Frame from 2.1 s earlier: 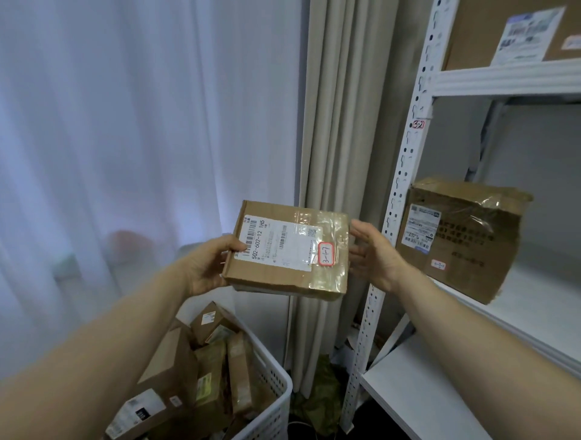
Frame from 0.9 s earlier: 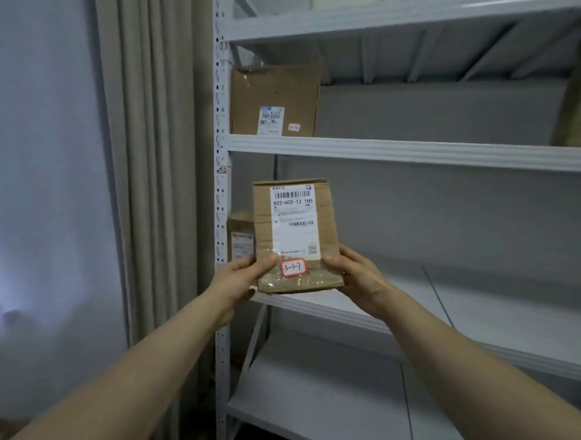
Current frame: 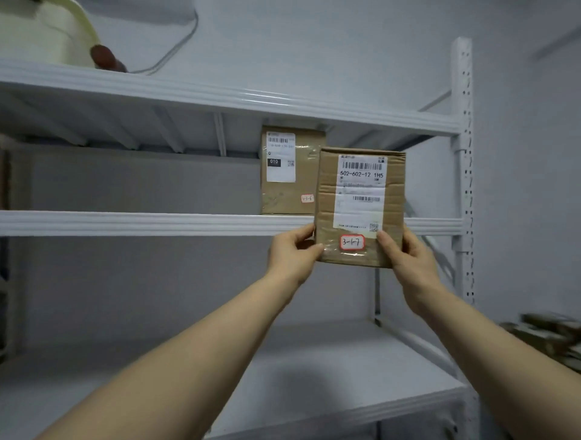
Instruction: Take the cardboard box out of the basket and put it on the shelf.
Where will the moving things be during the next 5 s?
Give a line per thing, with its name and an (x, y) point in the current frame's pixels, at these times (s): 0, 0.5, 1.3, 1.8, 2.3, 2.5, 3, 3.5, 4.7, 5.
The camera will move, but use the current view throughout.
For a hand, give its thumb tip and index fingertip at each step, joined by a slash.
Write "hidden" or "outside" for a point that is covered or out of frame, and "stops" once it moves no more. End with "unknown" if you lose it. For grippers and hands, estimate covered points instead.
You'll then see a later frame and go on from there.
small cardboard box with white label, tagged 3-1-7: (360, 207) (390, 174) (350, 184) (348, 183) (349, 183) (348, 183) (353, 184) hidden hidden hidden
left hand: (325, 249)/(325, 225) (283, 208)/(287, 193) (315, 209)/(316, 202) (327, 213)/(321, 206) (334, 212)/(332, 199) (337, 213)/(335, 199) (331, 213)/(322, 205) (203, 327)/(182, 297) unknown
right hand: (378, 233)/(378, 219) (402, 191)/(402, 184) (360, 196)/(359, 192) (358, 198)/(358, 195) (361, 197)/(359, 194) (360, 197)/(362, 195) (365, 194)/(376, 178) (224, 327)/(211, 300) unknown

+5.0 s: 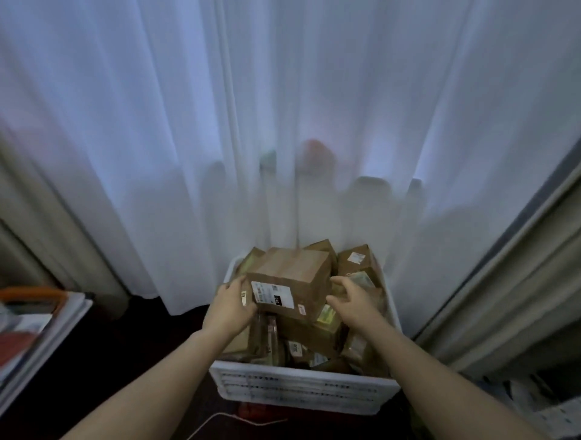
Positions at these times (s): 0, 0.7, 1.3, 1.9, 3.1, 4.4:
cardboard box with white 010 label, tagged 3-2-8: (290, 281) (291, 281) (312, 262) (326, 233) (421, 145) hidden
left hand: (254, 299)/(245, 274) (260, 277)/(256, 262) (277, 226)/(270, 225) (282, 196)/(302, 171) (378, 166)/(376, 130) unknown
right hand: (327, 296)/(329, 276) (303, 286)/(313, 269) (340, 243)/(348, 231) (345, 263)/(371, 234) (429, 202)/(463, 181) unknown

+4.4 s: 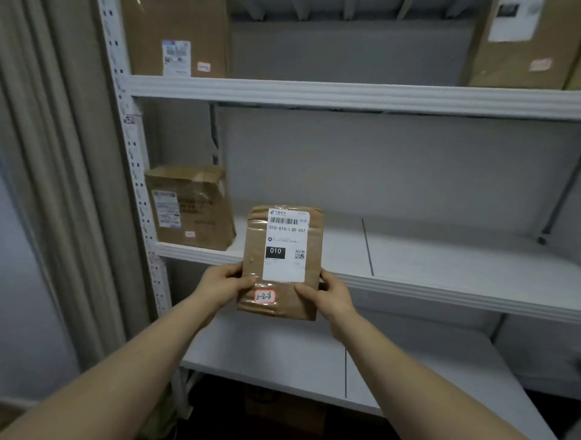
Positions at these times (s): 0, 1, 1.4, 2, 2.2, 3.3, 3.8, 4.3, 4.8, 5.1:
cardboard box with white 010 label, tagged 3-2-8: (281, 263) (448, 239) (451, 242) (452, 244) (451, 244) (441, 245) stops
left hand: (254, 284)/(255, 264) (423, 259)/(421, 252) (431, 263)/(427, 252) (442, 267)/(434, 258) (439, 274)/(432, 259) (358, 311)/(342, 296) outside outside outside outside
right hand: (297, 289)/(303, 270) (469, 261)/(471, 245) (467, 266)/(475, 250) (473, 275)/(473, 261) (474, 276)/(473, 262) (396, 308)/(391, 296) (193, 397)/(190, 381) outside outside outside

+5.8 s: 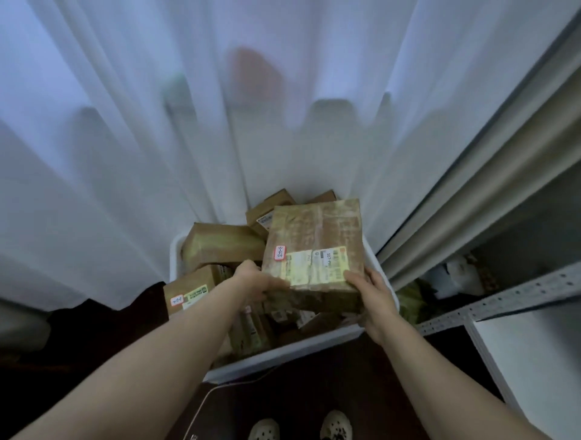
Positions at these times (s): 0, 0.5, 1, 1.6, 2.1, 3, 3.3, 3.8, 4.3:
taped cardboard box with yellow label, tagged 3-2-5: (314, 254) (451, 293) outside outside outside hidden hidden hidden hidden
left hand: (290, 283)/(263, 273) (429, 367)/(377, 331) outside unknown
right hand: (344, 274)/(355, 262) (544, 379)/(541, 344) unknown

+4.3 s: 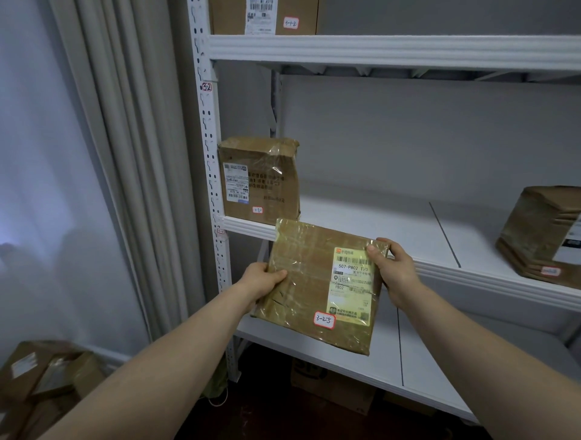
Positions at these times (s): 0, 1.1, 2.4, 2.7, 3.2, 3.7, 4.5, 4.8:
cardboard box with white 010 label, tagged 3-2-8: (546, 234) (546, 234) (546, 234) (546, 234) (546, 234) (546, 234) outside outside
taped cardboard box with yellow label, tagged 3-2-5: (318, 285) (402, 235) (429, 223) (430, 221) (431, 219) (411, 217) stops
left hand: (286, 271)/(281, 273) (378, 238)/(363, 223) (408, 228)/(392, 222) (408, 228)/(394, 227) (405, 232)/(380, 223) (523, 260)/(517, 239) (567, 269)/(553, 252) outside
right hand: (367, 246)/(373, 240) (452, 234)/(461, 215) (463, 247)/(475, 234) (462, 245)/(471, 239) (463, 247)/(476, 237) (557, 270)/(574, 262) outside outside

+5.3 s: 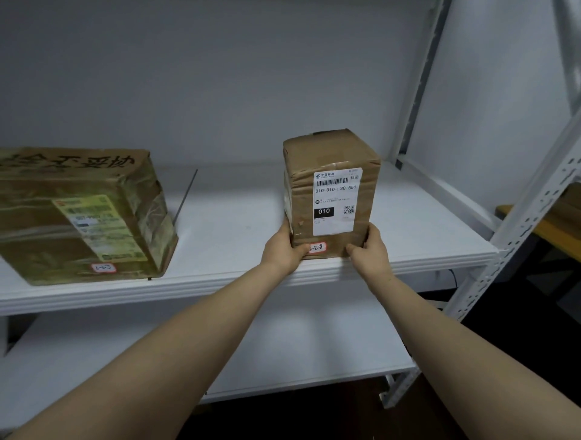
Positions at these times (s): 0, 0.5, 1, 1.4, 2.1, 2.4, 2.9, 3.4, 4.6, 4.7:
left hand: (309, 246)/(293, 221) (212, 308)/(199, 274) outside unknown
right hand: (351, 247)/(359, 226) (284, 282)/(315, 253) outside unknown

